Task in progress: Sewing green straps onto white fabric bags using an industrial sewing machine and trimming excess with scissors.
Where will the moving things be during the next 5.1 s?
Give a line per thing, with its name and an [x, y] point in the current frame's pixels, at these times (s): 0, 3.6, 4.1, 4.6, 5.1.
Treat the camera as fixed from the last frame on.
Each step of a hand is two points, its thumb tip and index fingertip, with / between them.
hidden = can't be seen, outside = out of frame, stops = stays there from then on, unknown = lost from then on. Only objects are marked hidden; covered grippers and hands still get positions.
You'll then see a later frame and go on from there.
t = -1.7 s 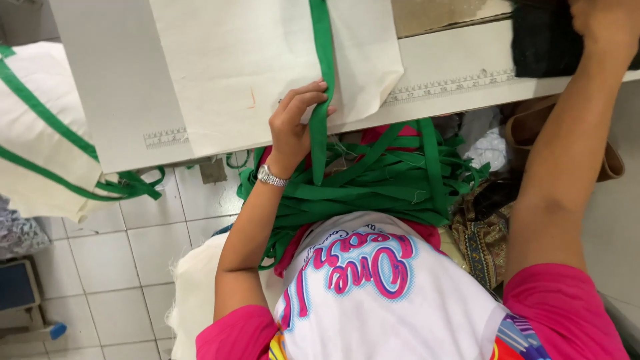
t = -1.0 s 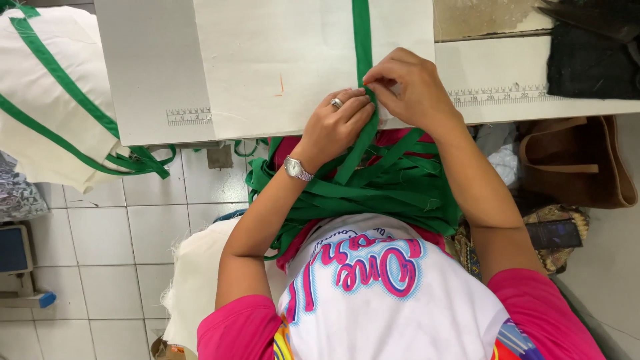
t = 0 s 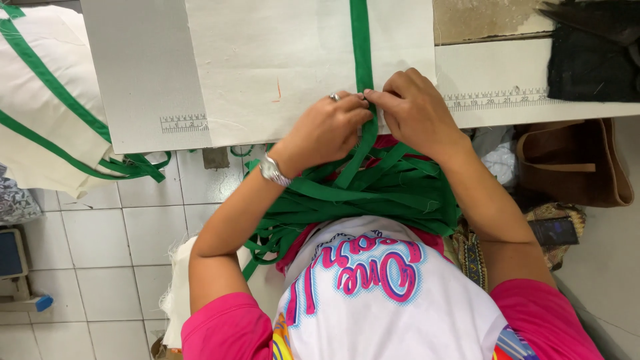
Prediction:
white fabric bag panel: [310, 65] [323, 97] [303, 121] stops
green strap: [363, 70] [358, 6] stops
white bag panel with green handle: hidden outside [118, 137] [147, 151] [164, 155]
black scissors: [605, 26] [612, 1] [492, 50] [385, 93] [289, 133]
left hand: [356, 122]/[369, 114] [349, 142]/[328, 128] [176, 116]/[161, 96] [198, 106]/[179, 109] [211, 154]/[177, 136]
right hand: [383, 97]/[369, 95] [611, 6]/outside unknown

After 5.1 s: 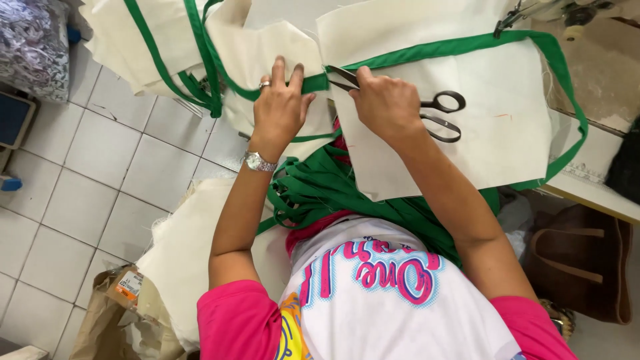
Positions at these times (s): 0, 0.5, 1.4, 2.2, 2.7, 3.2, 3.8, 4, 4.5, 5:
white fabric bag panel: [440, 95] [440, 95] [440, 95] [440, 95] [440, 95] [440, 95] [432, 50] [432, 38] [430, 38] [436, 37]
green strap: [485, 41] [485, 41] [485, 41] [485, 41] [485, 41] [485, 41] [472, 33] [471, 28] [456, 25] [465, 17]
white bag panel with green handle: [268, 80] [283, 82] [255, 143] outside stops
black scissors: [405, 100] [398, 112] [397, 99] [397, 101] [397, 105] outside outside stops
left hand: [312, 96]/[299, 65] [219, 68]/[220, 71] [148, 166]/[154, 156] unknown
right hand: [352, 95]/[370, 86] [351, 88]/[361, 87] [362, 71]/[367, 80] [365, 74]/[368, 85] [363, 84]/[369, 91] outside [546, 97]/[561, 72] [498, 79]/[517, 43] [492, 70]/[519, 38] [485, 99]/[505, 61]

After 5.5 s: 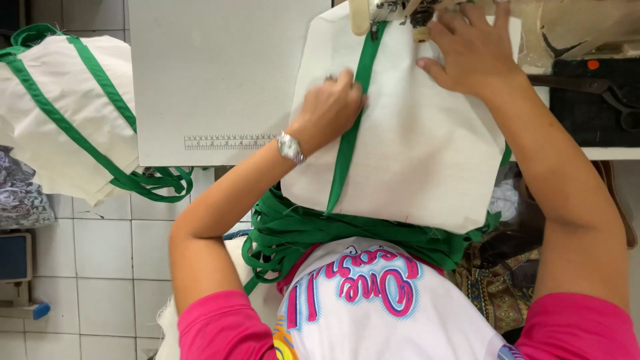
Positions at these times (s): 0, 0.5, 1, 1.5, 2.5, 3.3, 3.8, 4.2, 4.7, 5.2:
white fabric bag panel: [405, 120] [413, 117] [413, 110] [412, 107] [414, 102] [414, 88] [413, 69] [416, 53] [411, 31] [446, 15]
green strap: [365, 70] [366, 98] [369, 106] [371, 105] [367, 103] [368, 87] [368, 73] [367, 61] [367, 48] [467, 27]
left hand: [356, 92]/[345, 97] [374, 80]/[374, 55] [374, 77]/[373, 53] [376, 79]/[371, 52] [372, 92]/[366, 83] [377, 137]/[374, 99] [378, 89]/[369, 55] [367, 103]/[362, 97] [367, 57]/[365, 46] [355, 27]/[348, 22]
right hand: [420, 61]/[433, 27] [381, 79]/[386, 44] [384, 69]/[379, 26] [383, 70]/[377, 24] [387, 157]/[375, 143] [384, 169]/[376, 154] [383, 128]/[377, 108] [382, 120]/[378, 101] [383, 76]/[379, 50] [441, 92]/[470, 46]

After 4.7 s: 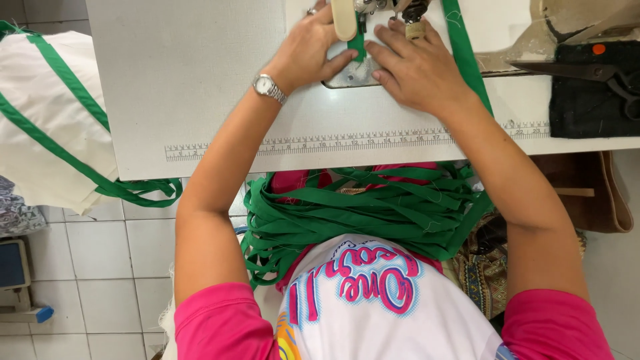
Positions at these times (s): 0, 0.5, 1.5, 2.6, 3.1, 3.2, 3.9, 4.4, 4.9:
white fabric bag panel: [405, 25] [443, 2] [288, 124] [327, 181] [335, 194] [338, 191] [345, 195] [347, 177] [340, 164]
green strap: [357, 42] [466, 14] [354, 110] [372, 195] [377, 193] [377, 196] [295, 215] [273, 191] [307, 168]
left hand: [357, 52]/[354, 40] [343, 16]/[334, 11] [357, 199]/[358, 191] [323, 256]/[329, 264] [310, 216]/[279, 209] [305, 200]/[283, 199] [240, 162]/[249, 156] [265, 114]/[264, 120] [300, 129]/[285, 116]
right hand: [375, 72]/[370, 43] [438, 88]/[470, 38] [379, 171]/[367, 122] [395, 251]/[398, 238] [338, 264]/[336, 252] [335, 259]/[335, 255] [365, 259]/[361, 261] [366, 265]/[369, 253] [322, 208]/[310, 204]

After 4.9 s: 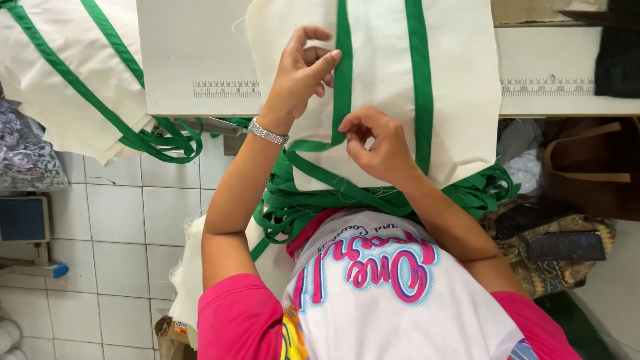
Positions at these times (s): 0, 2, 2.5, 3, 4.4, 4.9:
white fabric bag panel: [378, 90] [386, 66] [384, 68] [438, 69] [445, 57] [454, 62]
green strap: [342, 95] [333, 96] [331, 99] [389, 96] [397, 86] [399, 87]
left hand: [338, 52]/[324, 40] [328, 37]/[325, 11] [331, 35]/[327, 8] [396, 25]/outside [401, 15]/outside [403, 16]/outside

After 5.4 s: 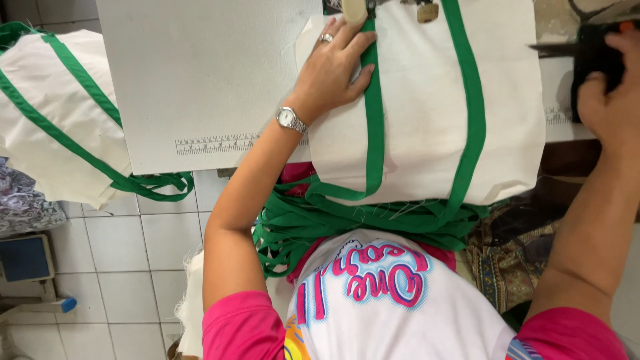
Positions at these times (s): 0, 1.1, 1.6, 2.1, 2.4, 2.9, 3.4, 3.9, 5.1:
white fabric bag panel: [425, 105] [414, 107] [422, 104] [423, 137] [427, 151] [424, 154] [422, 149] [420, 148] [418, 121]
green strap: [376, 130] [375, 138] [376, 140] [377, 145] [380, 159] [382, 155] [374, 154] [369, 153] [374, 126]
black scissors: [590, 50] [520, 27] [612, 46] hidden hidden hidden hidden hidden [605, 64]
left hand: [371, 65]/[373, 40] [401, 74]/[404, 37] [413, 76]/[418, 29] [360, 171]/[373, 155] [378, 186]/[383, 185] [360, 194]/[376, 186] [362, 197]/[368, 195] [365, 192]/[364, 196] [378, 142]/[372, 120]
right hand: [586, 74]/[606, 30] outside [581, 27]/[582, 10] [432, 141]/[426, 130] [402, 168]/[395, 156] [393, 134]/[389, 140] [434, 124]/[426, 128] [502, 246]/[484, 220] [393, 171]/[381, 163]

